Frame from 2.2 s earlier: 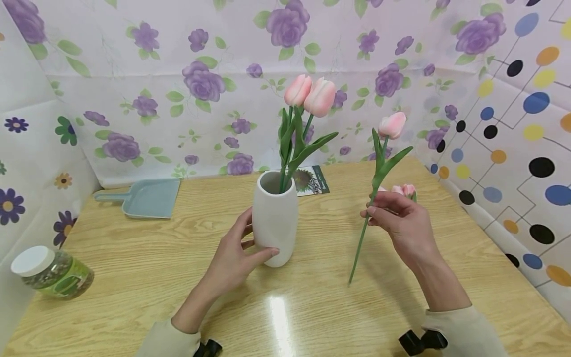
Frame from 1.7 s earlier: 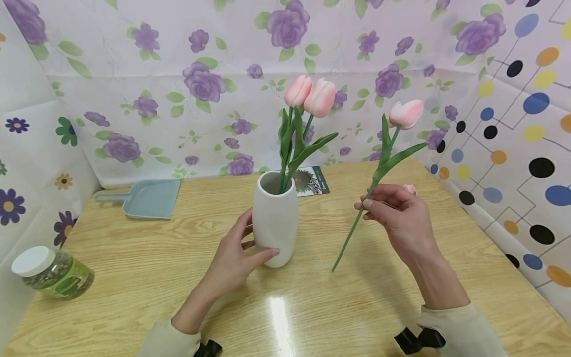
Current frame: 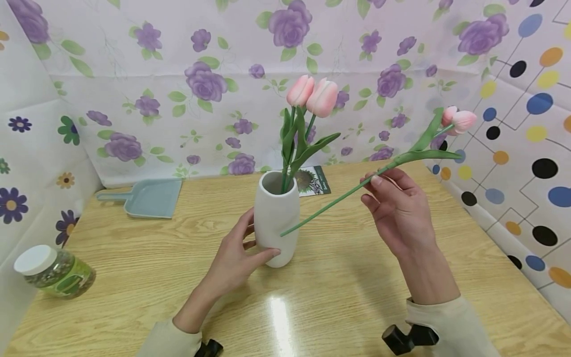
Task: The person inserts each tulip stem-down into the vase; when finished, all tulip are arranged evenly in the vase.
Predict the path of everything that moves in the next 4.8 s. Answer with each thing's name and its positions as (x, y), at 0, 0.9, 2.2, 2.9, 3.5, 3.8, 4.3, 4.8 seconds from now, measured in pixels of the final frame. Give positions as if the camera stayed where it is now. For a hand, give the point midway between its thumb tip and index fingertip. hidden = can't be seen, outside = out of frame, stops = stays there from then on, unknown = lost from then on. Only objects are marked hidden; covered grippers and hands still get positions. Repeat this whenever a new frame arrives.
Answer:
pink artificial tulip: (384, 170) (400, 159) (402, 152) (361, 143) (318, 146) (300, 154) (286, 158) (279, 160)
right hand: (369, 175) (384, 164) (366, 159) (332, 159) (300, 164) (290, 166) (276, 172) (270, 175)

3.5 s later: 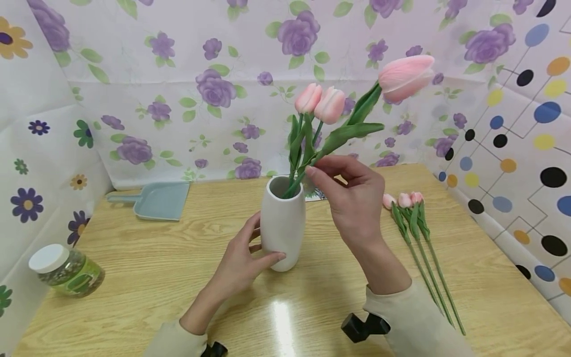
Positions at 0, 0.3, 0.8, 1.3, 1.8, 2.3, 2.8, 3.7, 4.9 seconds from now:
pink artificial tulip: (325, 152) (306, 159) (291, 162) (284, 165) (278, 179) (284, 185) stops
right hand: (308, 168) (297, 170) (284, 176) (277, 179) (278, 182) (294, 184) (343, 191) (387, 215) (405, 248)

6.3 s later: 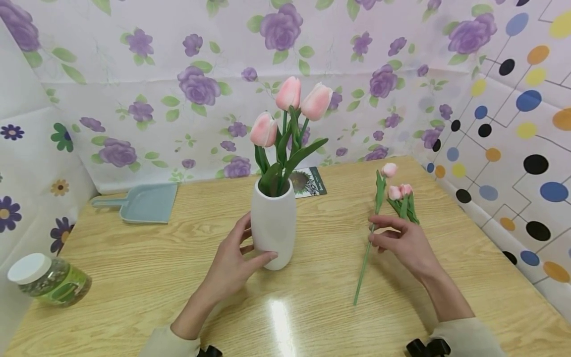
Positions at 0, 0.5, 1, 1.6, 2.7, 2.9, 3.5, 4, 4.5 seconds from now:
white ceramic vase: hidden (274, 225) (273, 225) (266, 220) (255, 216) stops
pink artificial tulip: (374, 224) (372, 215) (366, 197) (359, 164) (345, 120) (346, 118) (340, 112) (333, 111) (325, 104)
right hand: (364, 227) (361, 216) (356, 196) (347, 162) (327, 123) (326, 121) (320, 117) (313, 118) (297, 123)

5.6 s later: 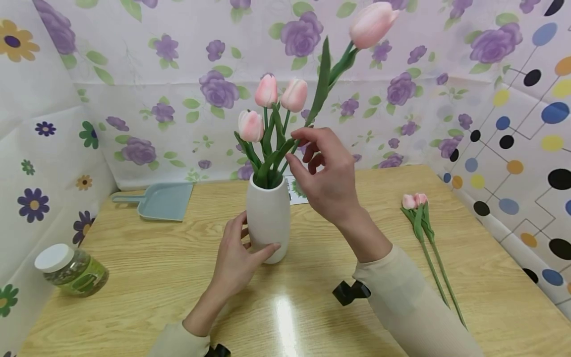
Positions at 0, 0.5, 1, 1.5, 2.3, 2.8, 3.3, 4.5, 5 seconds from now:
pink artificial tulip: (310, 117) (294, 133) (290, 143) (285, 154) (282, 167) stops
pink artificial tulip: (423, 244) (423, 244) (423, 244) (423, 244) (423, 244) (423, 244) (423, 244) (422, 251) (404, 240)
right hand: (287, 147) (278, 162) (278, 169) (278, 174) (329, 187) (375, 209) (418, 237) (403, 251) (389, 242)

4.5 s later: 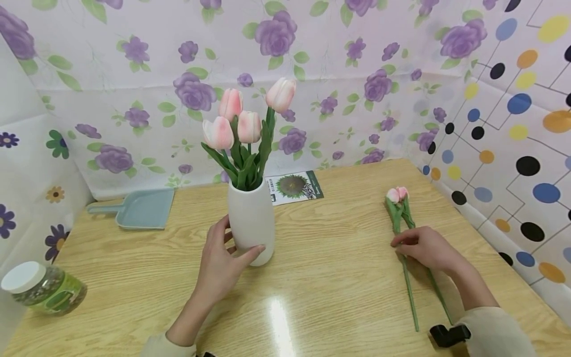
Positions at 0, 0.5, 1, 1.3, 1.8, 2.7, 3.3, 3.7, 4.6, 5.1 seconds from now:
pink artificial tulip: (400, 243) (383, 234) (374, 217) (371, 205) (371, 183) (373, 146) (381, 108) (376, 105) (363, 99) (336, 96)
right hand: (387, 245) (373, 236) (364, 220) (361, 207) (358, 187) (354, 151) (345, 124) (339, 121) (321, 119) (297, 127)

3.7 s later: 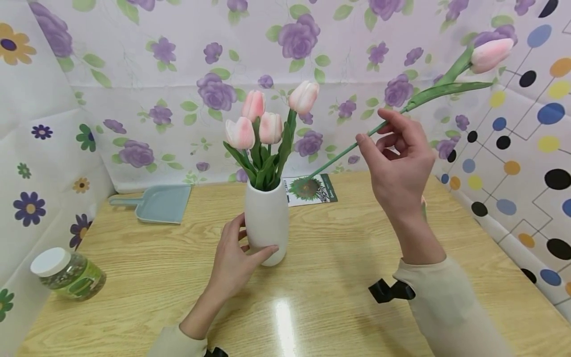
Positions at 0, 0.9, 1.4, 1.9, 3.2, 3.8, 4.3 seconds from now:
pink artificial tulip: (403, 111) (390, 104) (362, 101) (328, 104) (284, 166) (282, 172) (282, 172)
right hand: (362, 125) (344, 123) (319, 130) (296, 140) (279, 184) (313, 188) (353, 196)

